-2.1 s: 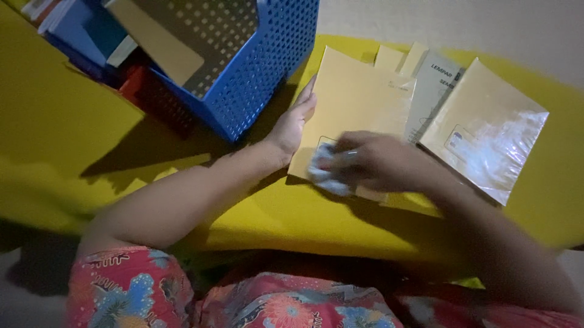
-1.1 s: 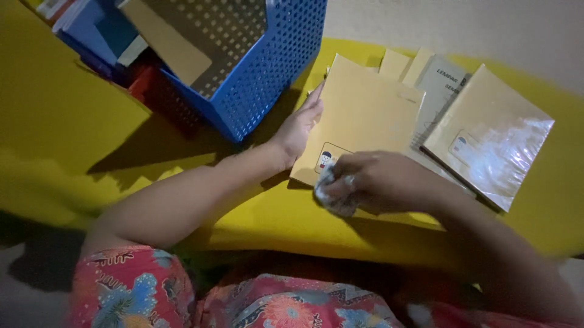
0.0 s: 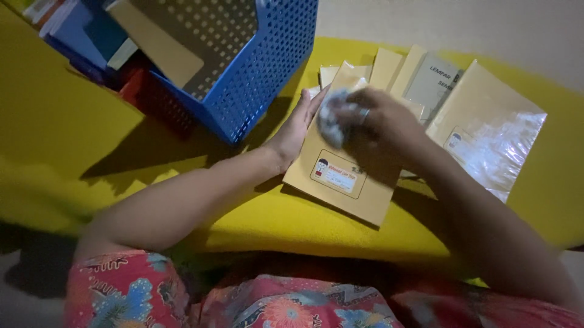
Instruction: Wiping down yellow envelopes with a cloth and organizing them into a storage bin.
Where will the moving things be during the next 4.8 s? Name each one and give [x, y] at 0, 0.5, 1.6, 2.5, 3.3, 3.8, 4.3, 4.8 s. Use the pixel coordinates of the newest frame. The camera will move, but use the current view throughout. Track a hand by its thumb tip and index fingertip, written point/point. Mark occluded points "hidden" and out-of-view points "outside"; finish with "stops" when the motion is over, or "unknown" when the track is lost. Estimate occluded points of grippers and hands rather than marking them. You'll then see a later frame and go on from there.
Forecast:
checkered cloth: [334, 118] [359, 82] [305, 177] [366, 104] [393, 109] [302, 195] [358, 77] [410, 83]
yellow envelope with red and white label: [352, 148] [351, 150] [355, 145] [351, 150] [351, 147] [356, 144] [350, 150] [388, 172]
left hand: [306, 89]/[335, 86] [313, 90]/[343, 87] [300, 89]/[339, 88] [333, 120]/[335, 87] [329, 118]/[336, 86] [306, 91]/[339, 87] [327, 108]/[335, 87] [349, 156]/[374, 124]
right hand: [342, 124]/[335, 106] [370, 105]/[359, 71] [324, 179]/[306, 167] [384, 115]/[367, 90] [415, 120]/[394, 100] [331, 203]/[295, 194] [364, 99]/[369, 60] [390, 130]/[416, 47]

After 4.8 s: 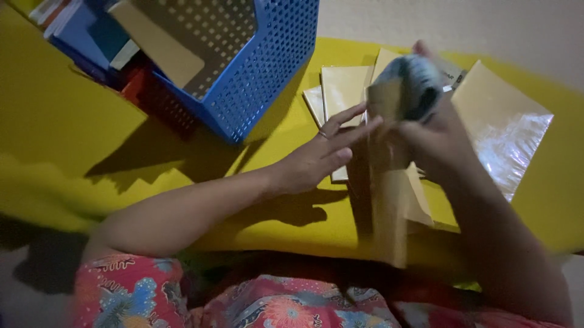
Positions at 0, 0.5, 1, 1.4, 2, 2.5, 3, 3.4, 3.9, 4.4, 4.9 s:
checkered cloth: [412, 84] [459, 60] [350, 124] [348, 117] [372, 110] [366, 205] [340, 195] [360, 105] [293, 190] [330, 118] [353, 103]
yellow envelope with red and white label: [391, 173] [360, 127] [340, 149] [343, 147] [342, 148] [344, 140] [342, 141] [342, 147] [342, 145] [339, 149] [339, 150]
left hand: [351, 157]/[376, 125] [320, 98]/[329, 83] [315, 102]/[329, 91] [315, 104]/[330, 93] [314, 97]/[339, 98] [310, 95]/[330, 88] [306, 93]/[334, 95] [308, 96]/[336, 102] [298, 87]/[329, 82] [293, 84]/[326, 84] [302, 88]/[337, 87]
right hand: [392, 132]/[420, 48] [426, 89]/[463, 23] [338, 156]/[349, 103] [353, 130]/[361, 111] [375, 149]/[360, 121] [383, 219]/[348, 226] [364, 199]/[329, 187] [359, 131]/[354, 111] [313, 209]/[279, 202] [336, 148]/[320, 119] [363, 122]/[357, 86]

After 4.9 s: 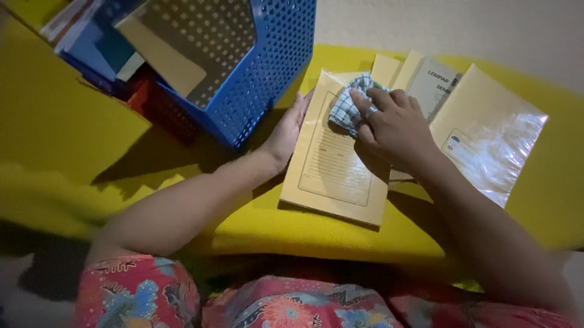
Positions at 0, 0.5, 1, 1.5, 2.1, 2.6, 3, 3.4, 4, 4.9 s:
checkered cloth: [352, 106] [331, 112] [331, 87] [320, 113] [321, 120] [299, 176] [363, 178] [371, 112] [356, 95] [458, 45]
yellow envelope with red and white label: [339, 153] [343, 153] [347, 155] [344, 153] [343, 150] [346, 152] [346, 146] [345, 147] [370, 169] [348, 134]
left hand: [301, 92]/[336, 90] [303, 94]/[340, 101] [309, 96]/[337, 96] [303, 94]/[328, 90] [292, 87]/[329, 86] [309, 94]/[339, 97] [317, 106]/[324, 87] [315, 104]/[322, 86] [346, 150]/[350, 96] [316, 102]/[321, 90]
right hand: [362, 125]/[356, 89] [333, 141]/[333, 100] [336, 111]/[328, 73] [324, 119]/[324, 113] [324, 124]/[322, 114] [318, 182]/[292, 178] [379, 197]/[351, 204] [382, 133]/[364, 115] [350, 133]/[366, 63] [459, 58]/[491, 22]

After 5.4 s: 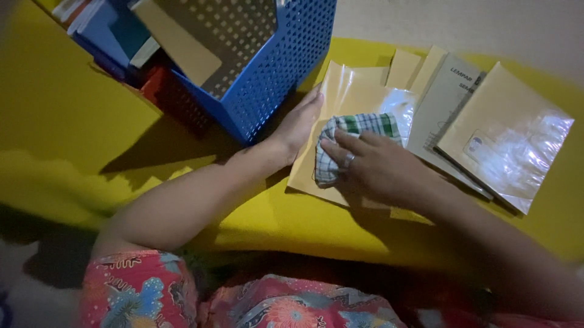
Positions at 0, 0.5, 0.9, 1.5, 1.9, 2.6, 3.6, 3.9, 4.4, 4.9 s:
checkered cloth: [345, 141] [328, 129] [335, 105] [330, 126] [340, 194] [370, 119] [387, 95] [388, 94] [389, 94] [406, 90]
yellow envelope with red and white label: [350, 141] [349, 144] [349, 147] [348, 146] [353, 141] [345, 148] [166, 31] [216, 37] [215, 46] [177, 44]
left hand: [320, 90]/[336, 82] [310, 86]/[337, 89] [312, 84]/[336, 83] [303, 77]/[332, 85] [324, 95]/[336, 83] [336, 112]/[332, 78] [102, 40]/[15, 22] [190, 38]/outside [192, 41]/outside [289, 89]/[299, 51]
right hand: [344, 180]/[325, 141] [323, 164]/[317, 126] [330, 103]/[331, 97] [347, 153]/[320, 121] [367, 222]/[334, 224] [387, 145]/[367, 133] [403, 108]/[391, 86] [405, 106]/[392, 83] [405, 107]/[393, 83] [423, 104]/[413, 83]

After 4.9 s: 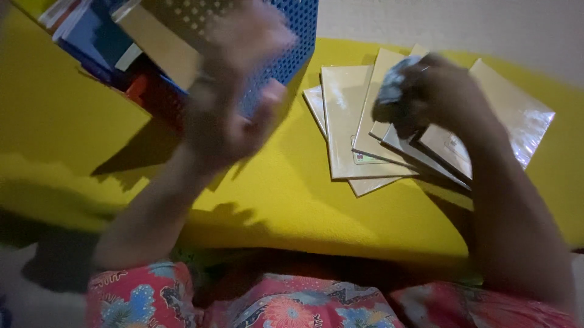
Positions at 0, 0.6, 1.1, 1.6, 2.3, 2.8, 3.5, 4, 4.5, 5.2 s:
checkered cloth: [396, 87] [436, 95] [448, 95] [352, 120] [377, 119] [461, 50] [325, 120] [327, 110] [321, 107] [320, 112]
yellow envelope with green label: [316, 106] [316, 106] [316, 106] [316, 106] [331, 118] [352, 129] [343, 145] [342, 155] [341, 153] [344, 149]
fanned stack of yellow envelopes and gray booklet: [452, 128] [452, 128] [452, 128] [438, 115] [476, 114] [471, 116] stops
left hand: [276, 86]/[282, 48] [330, 99]/[339, 91] [322, 104]/[330, 90] [317, 107]/[309, 91] [310, 107]/[304, 75] [308, 99]/[318, 77] [299, 82]/[340, 97] [300, 79]/[342, 93] [300, 79]/[340, 88] [307, 82]/[338, 84]
right hand: [413, 100]/[403, 80] [425, 115]/[455, 101] [442, 101]/[460, 102] [354, 141]/[345, 101] [368, 139]/[361, 89] [453, 55]/[470, 25] [311, 164]/[302, 120] [325, 147]/[309, 110] [330, 146]/[315, 110] [320, 149]/[314, 95]

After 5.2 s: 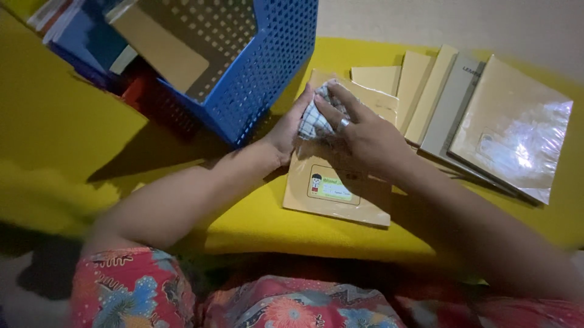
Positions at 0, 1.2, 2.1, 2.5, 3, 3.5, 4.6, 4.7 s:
checkered cloth: [319, 114] [377, 91] [368, 124] [357, 182] [326, 195] [297, 192] [356, 116] [344, 143]
yellow envelope with green label: [343, 151] [343, 146] [337, 138] stops
left hand: [305, 83]/[337, 85] [308, 92]/[331, 91] [300, 86]/[326, 88] [299, 87]/[322, 89] [301, 88]/[325, 90] [300, 88]/[322, 86] [302, 87]/[329, 92] [302, 86]/[328, 89]
right hand: [320, 152]/[313, 97] [392, 106]/[375, 78] [385, 134]/[362, 118] [377, 185]/[342, 185] [346, 207]/[311, 202] [321, 207]/[288, 196] [372, 128]/[354, 111] [365, 153]/[341, 143]

